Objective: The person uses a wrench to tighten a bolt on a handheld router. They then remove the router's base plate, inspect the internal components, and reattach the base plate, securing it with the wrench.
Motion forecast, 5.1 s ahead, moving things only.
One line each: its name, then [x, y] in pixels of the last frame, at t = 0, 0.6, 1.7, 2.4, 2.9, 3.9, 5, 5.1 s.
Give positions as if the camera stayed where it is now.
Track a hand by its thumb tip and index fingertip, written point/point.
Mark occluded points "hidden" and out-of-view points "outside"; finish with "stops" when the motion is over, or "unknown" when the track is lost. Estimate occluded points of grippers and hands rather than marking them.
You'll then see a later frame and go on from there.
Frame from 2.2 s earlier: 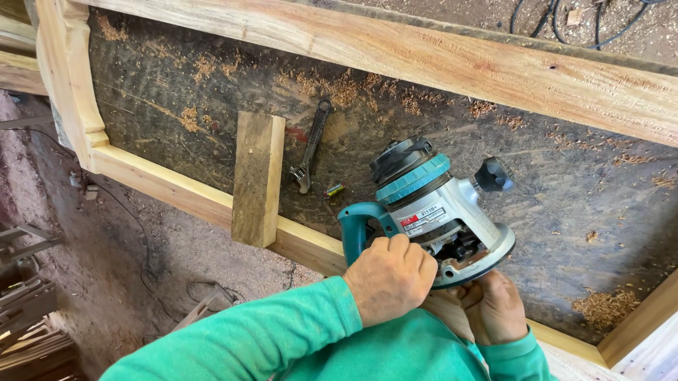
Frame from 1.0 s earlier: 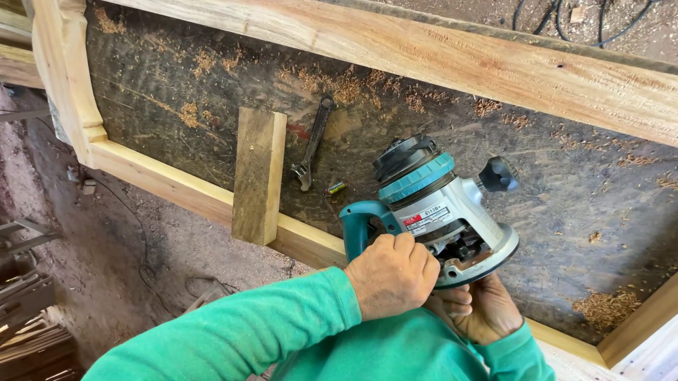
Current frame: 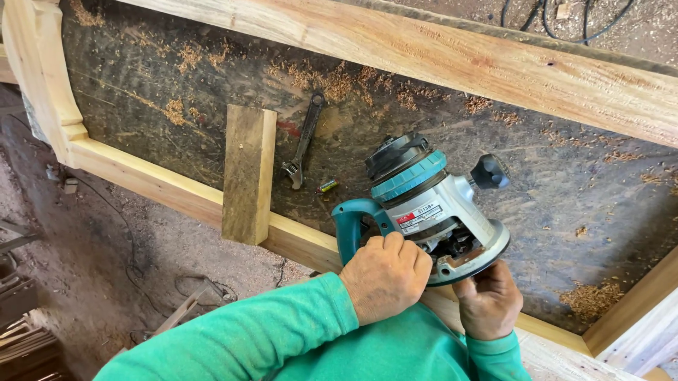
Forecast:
right hand: [458, 275]/[470, 259] [472, 267]/[460, 264] [469, 268]/[460, 262] [483, 250]/[444, 260] [480, 273]/[487, 245] [472, 271]/[482, 245] [457, 271]/[464, 269] [462, 276]/[460, 272]

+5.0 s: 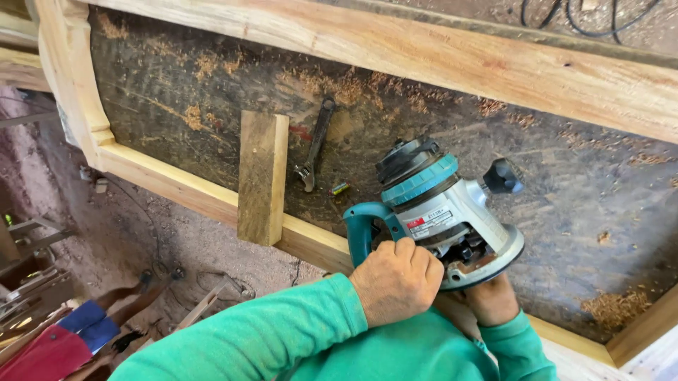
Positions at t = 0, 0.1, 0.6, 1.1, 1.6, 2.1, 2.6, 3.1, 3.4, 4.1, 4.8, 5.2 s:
teal and silver handheld router: [439, 210] [435, 209] [438, 205] [438, 210] [438, 211] [439, 214] [434, 213] [389, 266] [382, 291] [384, 233] [384, 245] [365, 269]
adjustable wrench: [317, 145] [317, 145] [317, 145] [317, 145] [317, 145] [317, 145] [317, 145] [317, 145] [314, 155] [348, 310] [298, 341] [285, 186]
T-handle socket wrench: hidden hidden [440, 242] hidden hidden hidden hidden [430, 229] stops
left hand: [428, 263]/[423, 260] [427, 264]/[421, 261] [428, 257]/[433, 255] [439, 268]/[436, 269] [441, 268]/[434, 276] [442, 271]/[434, 278] [447, 270]/[437, 274] [344, 264]/[329, 257] [309, 181]/[298, 169] [339, 326]/[338, 311] [314, 348]/[293, 319] [298, 207]/[284, 184]
right hand: [463, 270]/[470, 267] [468, 275]/[466, 271] [461, 268]/[489, 251] [466, 274]/[483, 259] [475, 270]/[481, 263] [486, 270]/[482, 271] [492, 265]/[485, 269] [489, 293]/[531, 268] [384, 311]/[380, 301] [402, 266]/[405, 274] [410, 280]/[394, 274] [374, 307]/[392, 282]

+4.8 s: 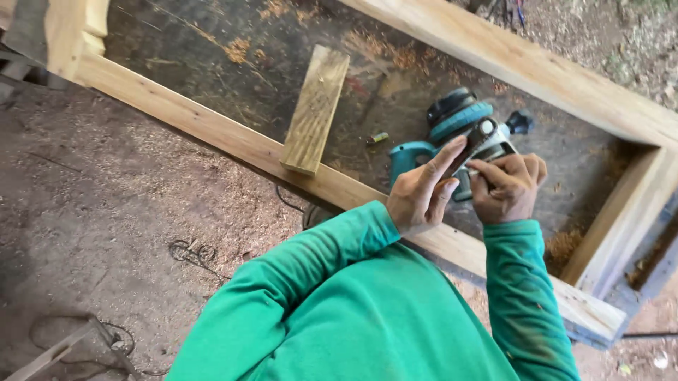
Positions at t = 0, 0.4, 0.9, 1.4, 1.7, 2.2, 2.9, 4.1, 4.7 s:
teal and silver handheld router: [466, 143] [474, 140] [472, 143] [474, 154] [500, 164] [508, 161] [486, 177] [489, 192] [485, 180]
adjustable wrench: [466, 151] [370, 100] [371, 106] stops
short wooden block: [316, 109] [316, 109] [316, 109] [316, 109] [316, 109] [316, 109] [308, 94] [324, 96] [332, 107]
T-handle socket wrench: [452, 175] [452, 175] [465, 181] [462, 247] stops
long thin metal rod: [372, 102] [372, 102] [372, 102] [372, 102] [372, 102] [372, 102] [372, 102] [372, 102] [456, 93]
left hand: [455, 177]/[461, 136] [366, 127]/[360, 104] [477, 178]/[458, 170] [422, 166]/[395, 145] [454, 194]/[438, 165] [445, 191]/[447, 165] [330, 135]/[282, 83] [324, 135]/[305, 96] [457, 118]/[454, 115]
right hand: [479, 173]/[473, 164] [467, 179]/[500, 144] [515, 142]/[531, 136] [502, 130]/[512, 137] [544, 135]/[550, 136] [551, 148]/[572, 126] [540, 154]/[546, 153] [545, 177]/[552, 173] [528, 163]/[534, 163]

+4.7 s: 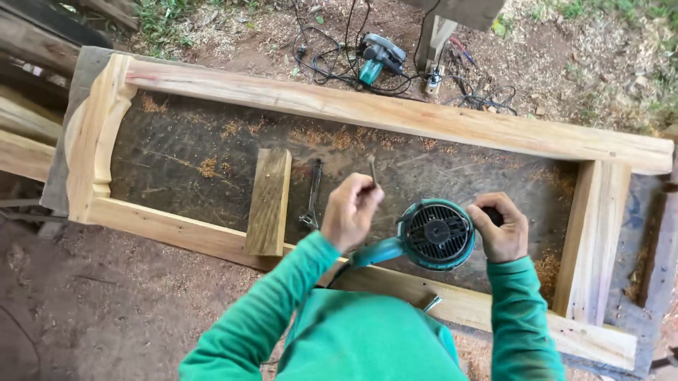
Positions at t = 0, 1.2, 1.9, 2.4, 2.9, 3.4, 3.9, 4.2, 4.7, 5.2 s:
teal and silver handheld router: [434, 233] [442, 240] [439, 240] [434, 234] [434, 241] [413, 214] [410, 211] [406, 223] [415, 234] [416, 229]
short wooden block: [269, 201] [269, 201] [269, 201] [269, 201] [269, 201] [269, 201] [269, 201] [269, 201] [335, 213] [404, 277]
long thin metal rod: [373, 173] [437, 228] [413, 235] [401, 230] [414, 263] [415, 256] [426, 257] [438, 242] [442, 222] [451, 227]
left hand: [379, 191]/[379, 189] [440, 233]/[440, 231] [418, 243]/[418, 236] [407, 230]/[410, 226] [420, 251]/[423, 249] [420, 248]/[423, 247] [413, 250]/[417, 248] [343, 222]/[305, 179] [301, 274]/[306, 219] [288, 318]/[318, 287]
right hand: [466, 210]/[472, 208] [498, 208]/[500, 200] [494, 223]/[492, 207] [473, 221]/[475, 211] [435, 233]/[458, 209] [431, 234]/[432, 207] [420, 255]/[428, 230] [414, 241]/[424, 232] [417, 224]/[434, 223] [426, 223]/[440, 219]

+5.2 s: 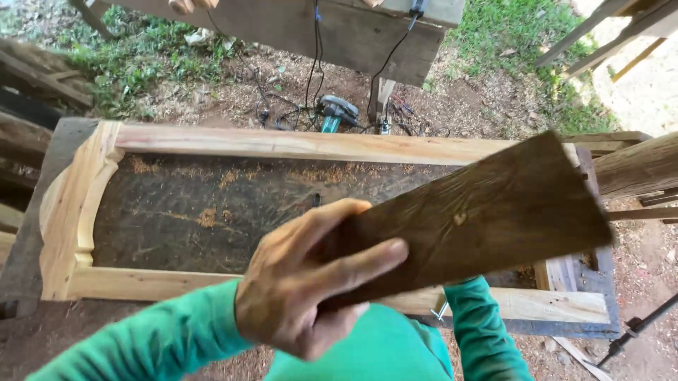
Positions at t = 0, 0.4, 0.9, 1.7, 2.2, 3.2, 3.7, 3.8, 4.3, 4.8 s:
teal and silver handheld router: [414, 240] [415, 237] [416, 232] [420, 232] [411, 224] [417, 229] [426, 245] [422, 245] [421, 238] [432, 243]
short wooden block: [466, 220] [469, 222] [306, 207] [285, 241] [285, 241] [285, 241] [291, 221] [292, 230] [447, 157] [438, 190]
long thin metal rod: [446, 229] [454, 231] [464, 233] [465, 227] [521, 191] [496, 211] [481, 212] [481, 207] [485, 203] [495, 217]
left hand: [358, 300]/[396, 248] [367, 306]/[396, 255] [301, 249]/[291, 210] [403, 276]/[386, 270] [392, 270]/[385, 263] [402, 269]/[384, 267] [325, 229]/[279, 204] [303, 230]/[273, 205] [430, 184]/[442, 143] [440, 213]/[456, 189]
right hand: [420, 234]/[431, 229] [424, 232]/[432, 224] [429, 235]/[431, 227] [458, 225]/[444, 231] [495, 204]/[488, 191] [480, 216]/[476, 212] [463, 218]/[465, 214] [459, 216]/[464, 209] [453, 212]/[468, 204] [468, 215]/[479, 214]

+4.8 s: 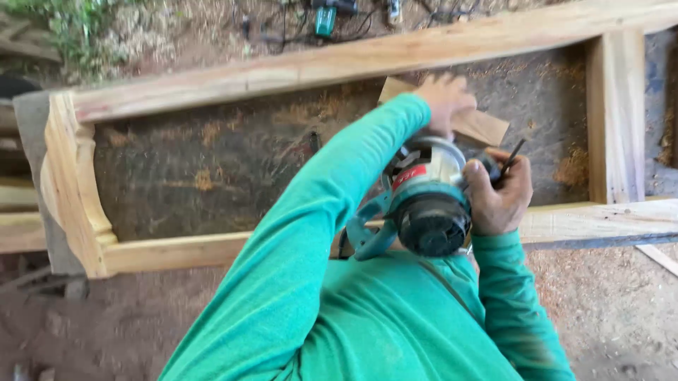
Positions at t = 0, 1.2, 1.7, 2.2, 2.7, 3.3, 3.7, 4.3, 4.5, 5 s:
teal and silver handheld router: [427, 198] [378, 149] [367, 182] [386, 197] [367, 212] [383, 236] [389, 233] [416, 179] [430, 164] [456, 165]
short wooden block: [445, 112] [434, 117] [481, 137] [431, 125] [390, 142] [383, 173] [459, 133] [461, 139] [459, 136] [468, 138]
long thin metal rod: [512, 157] [497, 131] [505, 117] [441, 103] [415, 131] [398, 150] [516, 101] [502, 150] [496, 142] [519, 147]
left hand: [448, 143]/[470, 107] [359, 220]/[358, 200] [347, 259]/[348, 237] [364, 286]/[361, 254] [360, 286]/[353, 250] [368, 290]/[354, 275] [363, 296]/[358, 281] [383, 245]/[385, 229] [398, 225]/[396, 212] [415, 235]/[417, 217]
right hand: [474, 159]/[491, 153] [465, 158]/[492, 118] [479, 153]/[506, 113] [423, 146]/[426, 99] [415, 155]/[403, 121] [373, 173]/[373, 148] [528, 100]/[515, 109] [481, 181]/[507, 153] [478, 175]/[507, 147] [492, 166]/[515, 145]

